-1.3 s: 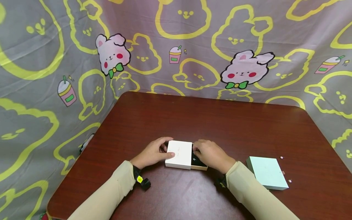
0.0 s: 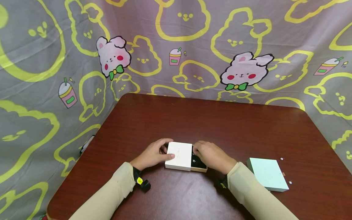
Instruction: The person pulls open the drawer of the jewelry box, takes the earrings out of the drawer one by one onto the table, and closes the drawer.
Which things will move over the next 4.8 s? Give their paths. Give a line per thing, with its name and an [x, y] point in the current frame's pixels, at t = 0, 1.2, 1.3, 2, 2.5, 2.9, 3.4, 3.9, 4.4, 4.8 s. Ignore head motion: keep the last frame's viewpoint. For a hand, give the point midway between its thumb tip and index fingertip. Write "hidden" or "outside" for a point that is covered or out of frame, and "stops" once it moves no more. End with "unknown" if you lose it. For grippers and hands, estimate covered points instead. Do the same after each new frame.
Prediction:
small silver earring: [195, 152] [197, 152] [197, 152] [198, 150] [200, 150] [204, 149] [209, 150] [211, 152] stops
right hand: [194, 154] [196, 154] [196, 153] [197, 151] [200, 150] [203, 150] [208, 150] [211, 152] [214, 152] [215, 153]

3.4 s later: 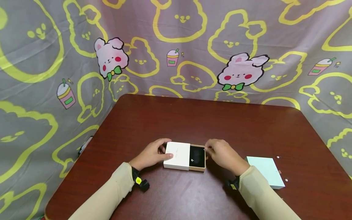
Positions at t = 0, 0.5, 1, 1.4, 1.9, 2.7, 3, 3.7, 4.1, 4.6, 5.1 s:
small silver earring: [206, 149] [209, 151] [210, 152] [211, 152] stops
right hand: [205, 150] [209, 151] [211, 152] [213, 152] [213, 152] [213, 153] [214, 153] [213, 153] [213, 153] [213, 154] [217, 154]

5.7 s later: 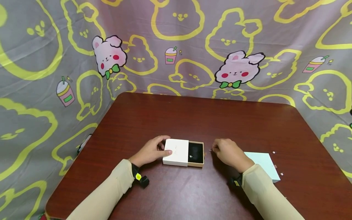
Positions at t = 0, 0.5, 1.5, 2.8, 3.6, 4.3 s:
right hand: [214, 150] [213, 149] [205, 150] [199, 149] [196, 150] [192, 151]

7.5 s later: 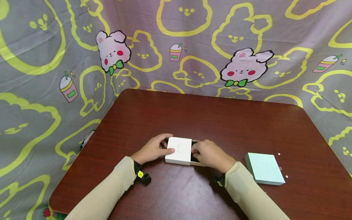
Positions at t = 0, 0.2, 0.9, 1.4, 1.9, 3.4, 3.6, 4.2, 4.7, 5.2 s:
small silver star earring: hidden hidden hidden hidden hidden [200, 156] [202, 156] [206, 158] [209, 158] [210, 160]
right hand: [194, 156] [195, 157] [194, 157] [195, 157] [195, 157] [200, 158] [201, 158] [205, 159] [209, 160] [211, 161]

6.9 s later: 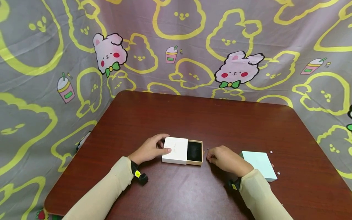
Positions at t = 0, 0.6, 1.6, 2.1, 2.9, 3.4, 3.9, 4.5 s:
right hand: [209, 161] [208, 162] [209, 159] [207, 153] [203, 149] [205, 147] [204, 150] [203, 151]

